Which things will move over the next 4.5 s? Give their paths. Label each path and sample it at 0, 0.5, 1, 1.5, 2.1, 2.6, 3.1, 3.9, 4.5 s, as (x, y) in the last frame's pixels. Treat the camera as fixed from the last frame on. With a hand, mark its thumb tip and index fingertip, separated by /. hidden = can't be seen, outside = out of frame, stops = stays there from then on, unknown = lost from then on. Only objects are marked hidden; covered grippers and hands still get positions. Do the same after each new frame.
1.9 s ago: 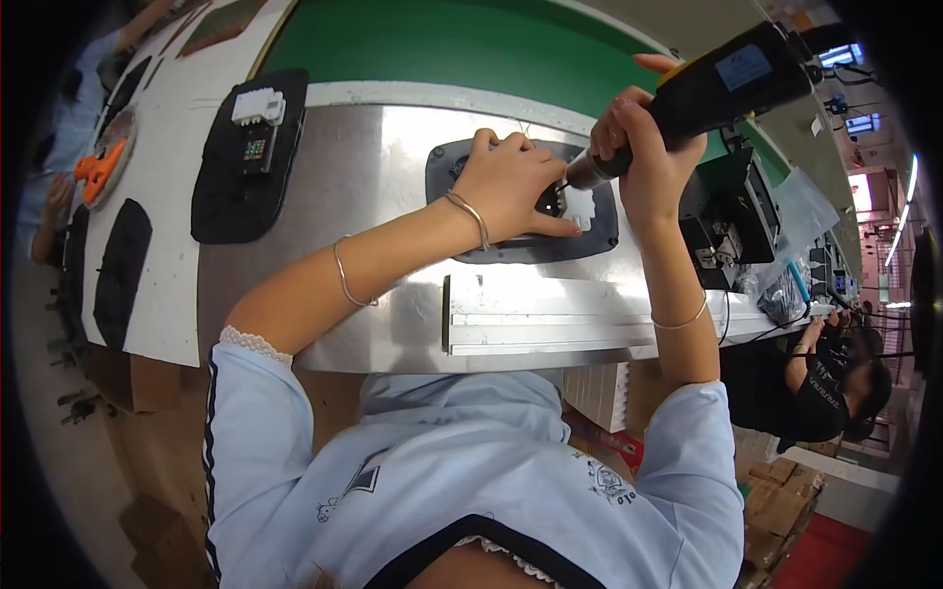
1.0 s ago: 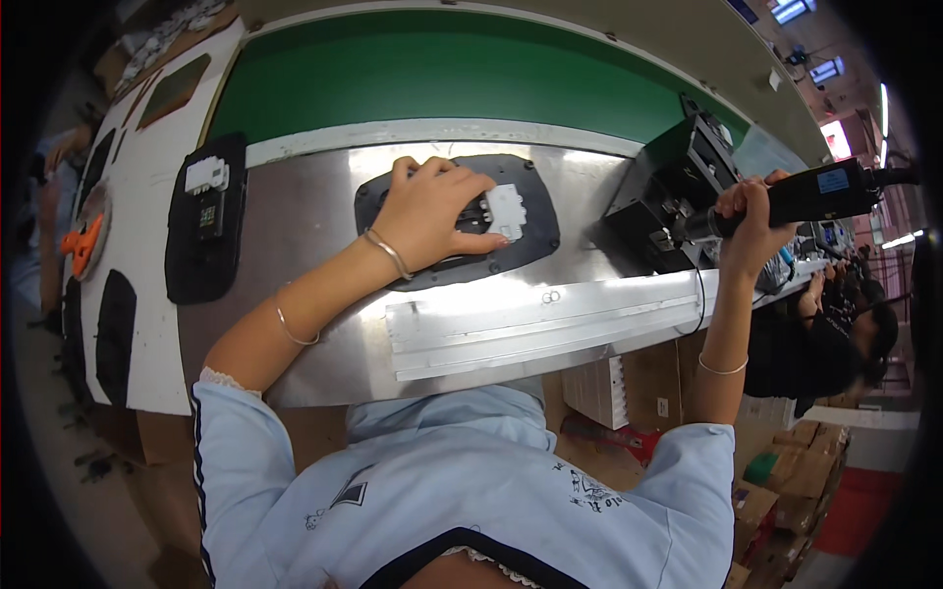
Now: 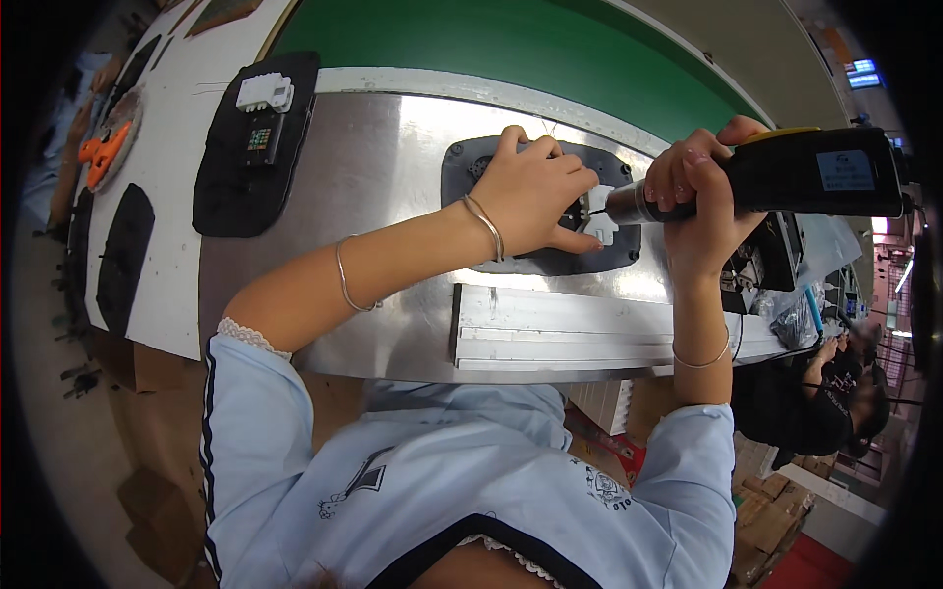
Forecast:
black and yellow electric screwdriver: (751, 177) (743, 176) (770, 233) (769, 369) (679, 342) (681, 347) (703, 353) (758, 344) (761, 369)
black plastic panel with white module: (541, 206) (542, 208) (548, 203) (590, 51) (731, 109) stops
black plastic panel with white module: (256, 144) (256, 144) (256, 144) (256, 144) (255, 146) (241, 163) (239, 159) (474, 190) (491, 202)
left hand: (587, 247)/(581, 189) (590, 249)/(584, 193) (590, 245)/(582, 188) (571, 54)/(579, 14) (306, 162)/(241, 147) (279, 201)/(232, 171) (285, 177)/(235, 160) (470, 219)/(474, 139) (527, 197)/(532, 116)
right hand: (691, 150)/(720, 131) (675, 151)/(707, 140) (724, 194)/(760, 149) (746, 349)/(773, 316) (746, 330)/(755, 316) (745, 334)/(760, 313) (750, 340)/(770, 316) (731, 325)/(759, 293) (735, 345)/(763, 314)

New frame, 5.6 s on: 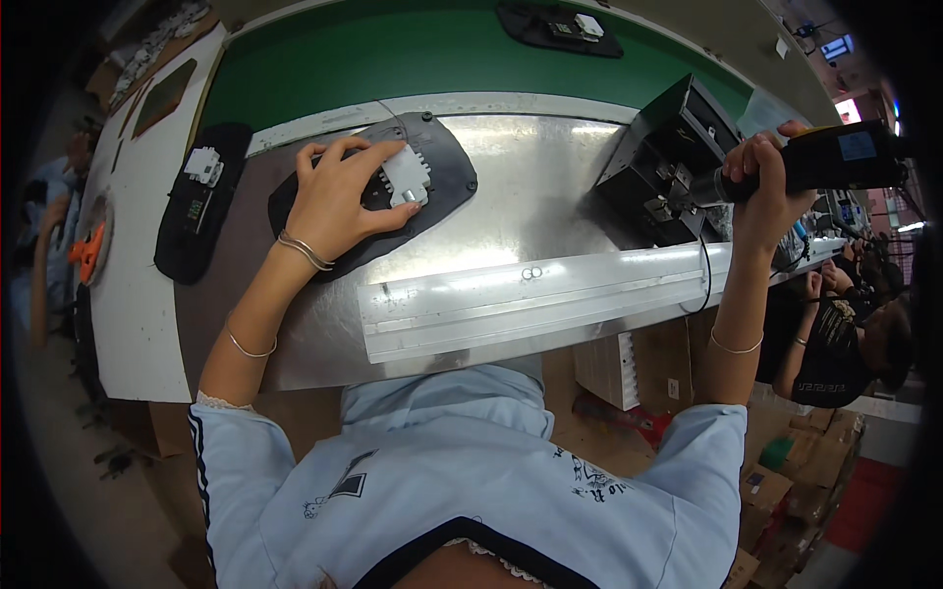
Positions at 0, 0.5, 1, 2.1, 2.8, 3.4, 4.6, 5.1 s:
black and yellow electric screwdriver: (796, 165) (781, 177) (720, 112) (495, 26) (481, 11) (798, 143) (628, 84) (595, 68)
black plastic panel with white module: (373, 196) (372, 197) (379, 201) (374, 200) (376, 197) (433, 195) (447, 200) (450, 196)
left hand: (404, 210)/(394, 150) (416, 211)/(398, 151) (431, 214)/(410, 156) (426, 212)/(410, 156) (423, 211)/(412, 153) (473, 216)/(471, 161) (498, 223)/(495, 165) (505, 227)/(495, 173)
right hand: (758, 136)/(776, 121) (747, 146)/(768, 136) (655, 86)/(676, 51) (431, 49)/(449, 15) (413, 48)/(420, 7) (754, 116)/(772, 105) (567, 86)/(583, 56) (529, 81)/(548, 53)

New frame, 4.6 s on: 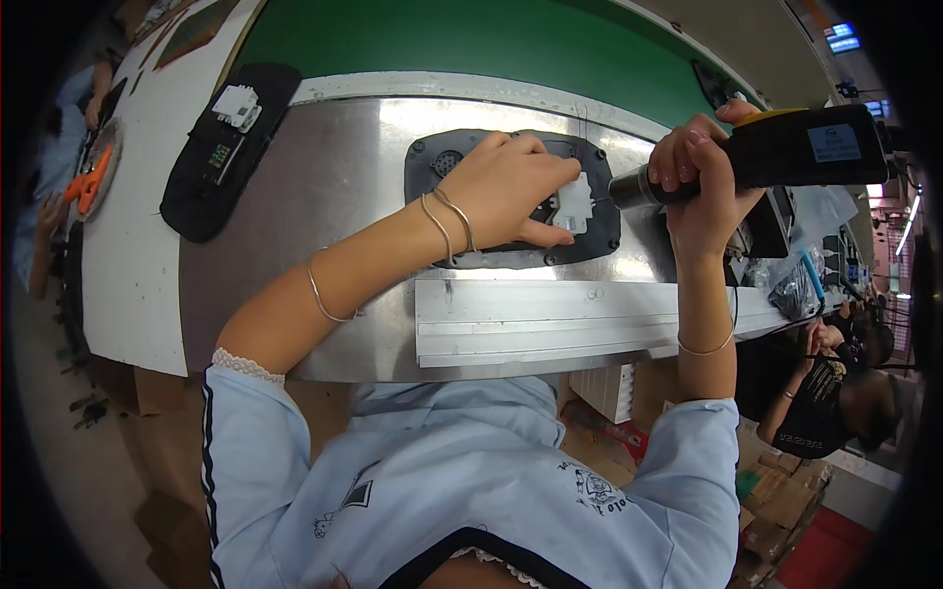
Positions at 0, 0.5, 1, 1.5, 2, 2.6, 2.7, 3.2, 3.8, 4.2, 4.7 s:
black and yellow electric screwdriver: (751, 156) (721, 125) (853, 268) (838, 237) (779, 150) (716, 118) (712, 116) (695, 96) (851, 267) (840, 251) (772, 173)
black plastic panel with white module: (513, 200) (509, 200) (552, 211) (544, 212) (511, 200) (505, 196) (503, 197) (510, 200) (536, 219) (548, 215) (519, 207)
left hand: (562, 238)/(571, 175) (569, 243)/(568, 183) (556, 239)/(563, 170) (550, 233)/(556, 170) (557, 237)/(553, 175) (562, 240)/(551, 180) (563, 240)/(550, 179) (560, 235)/(548, 172) (554, 229)/(544, 167) (550, 228)/(545, 167) (560, 231)/(551, 170)
right hand: (694, 135)/(715, 108) (655, 113)/(677, 90) (829, 233)/(846, 222) (810, 207)/(828, 197) (722, 118)/(743, 79) (645, 100)/(675, 68) (642, 100)/(672, 69) (610, 85)/(635, 57) (827, 227)/(846, 221) (816, 215)/(830, 213) (717, 142)/(739, 106)

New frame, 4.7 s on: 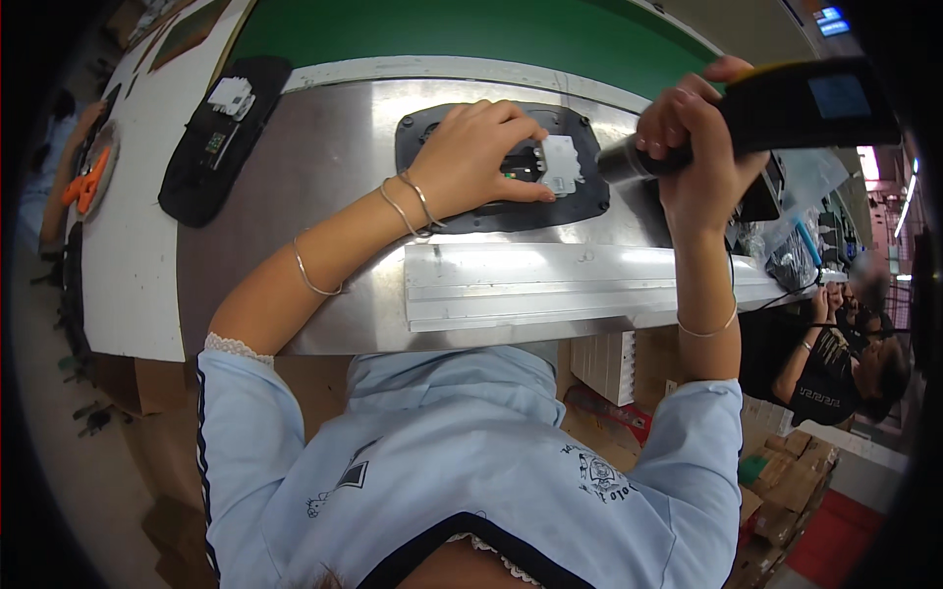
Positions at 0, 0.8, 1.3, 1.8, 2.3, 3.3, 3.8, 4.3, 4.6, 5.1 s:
black and yellow electric screwdriver: (744, 118) (680, 83) (669, 78) (667, 79) (755, 160) (733, 273) (769, 283) (764, 286) (775, 273) (838, 229)
black plastic panel with white module: (502, 168) (489, 161) (484, 159) (485, 156) (483, 159) outside stops
black plastic panel with white module: (222, 140) (222, 140) (222, 140) (222, 140) (222, 140) (216, 136) (218, 128) (306, 138) (400, 152) (448, 170)
left hand: (547, 199)/(535, 142) (551, 203)/(539, 142) (547, 202)/(540, 147) (548, 202)/(538, 146) (544, 201)/(538, 143) (249, 134)/(232, 102) (256, 129)/(224, 80) (344, 174)/(311, 98) (430, 197)/(420, 114) (496, 141)/(516, 86)
right hand: (687, 93)/(705, 60) (600, 74)/(629, 54) (598, 69)/(629, 49) (589, 66)/(625, 48) (701, 136)/(717, 81) (743, 267)/(772, 236) (740, 273)/(768, 238) (740, 266)/(763, 238) (753, 247)/(770, 229) (821, 199)/(831, 176)

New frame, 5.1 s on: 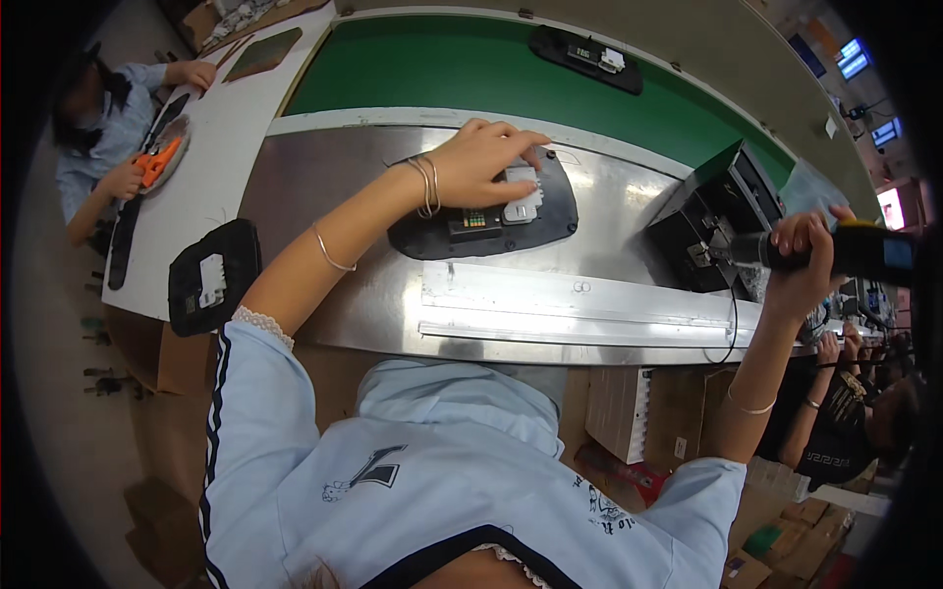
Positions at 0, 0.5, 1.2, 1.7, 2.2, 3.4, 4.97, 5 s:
black and yellow electric screwdriver: (832, 250) (826, 223) (761, 181) (638, 86) (630, 90) (811, 213) (757, 167) (767, 182)
left hand: (526, 188)/(545, 141) (516, 170)/(537, 144) (518, 224)/(520, 171) (524, 226)/(525, 173) (524, 226)/(525, 174) (514, 222)/(520, 172) (527, 226)/(536, 174) (528, 226)/(538, 175)
right hand: (813, 223)/(823, 200) (800, 196)/(812, 185) (726, 159)/(737, 117) (586, 85)/(603, 62) (573, 92)/(596, 74) (781, 194)/(795, 186) (684, 132)/(704, 104) (713, 148)/(735, 121)

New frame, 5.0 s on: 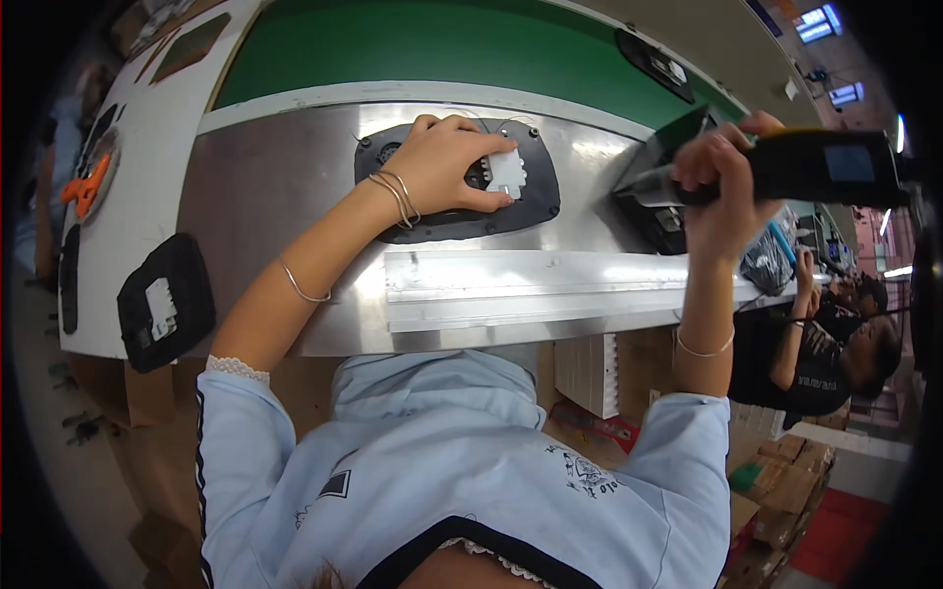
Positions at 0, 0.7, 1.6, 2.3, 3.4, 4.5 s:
black and yellow electric screwdriver: (763, 169) (769, 169) (613, 74) (610, 74) (622, 76) (740, 173)
black plastic panel with white module: (457, 180) (462, 178) (476, 181) (479, 182) (484, 181) (470, 180)
left hand: (503, 204)/(510, 150) (493, 209)/(493, 154) (518, 215)/(510, 162) (518, 216)/(513, 163) (521, 214)/(519, 160) (509, 212)/(505, 161)
right hand: (712, 133)/(734, 109) (736, 147)/(749, 139) (559, 72)/(575, 45) (559, 74)/(580, 55) (569, 72)/(583, 38) (708, 149)/(724, 111)

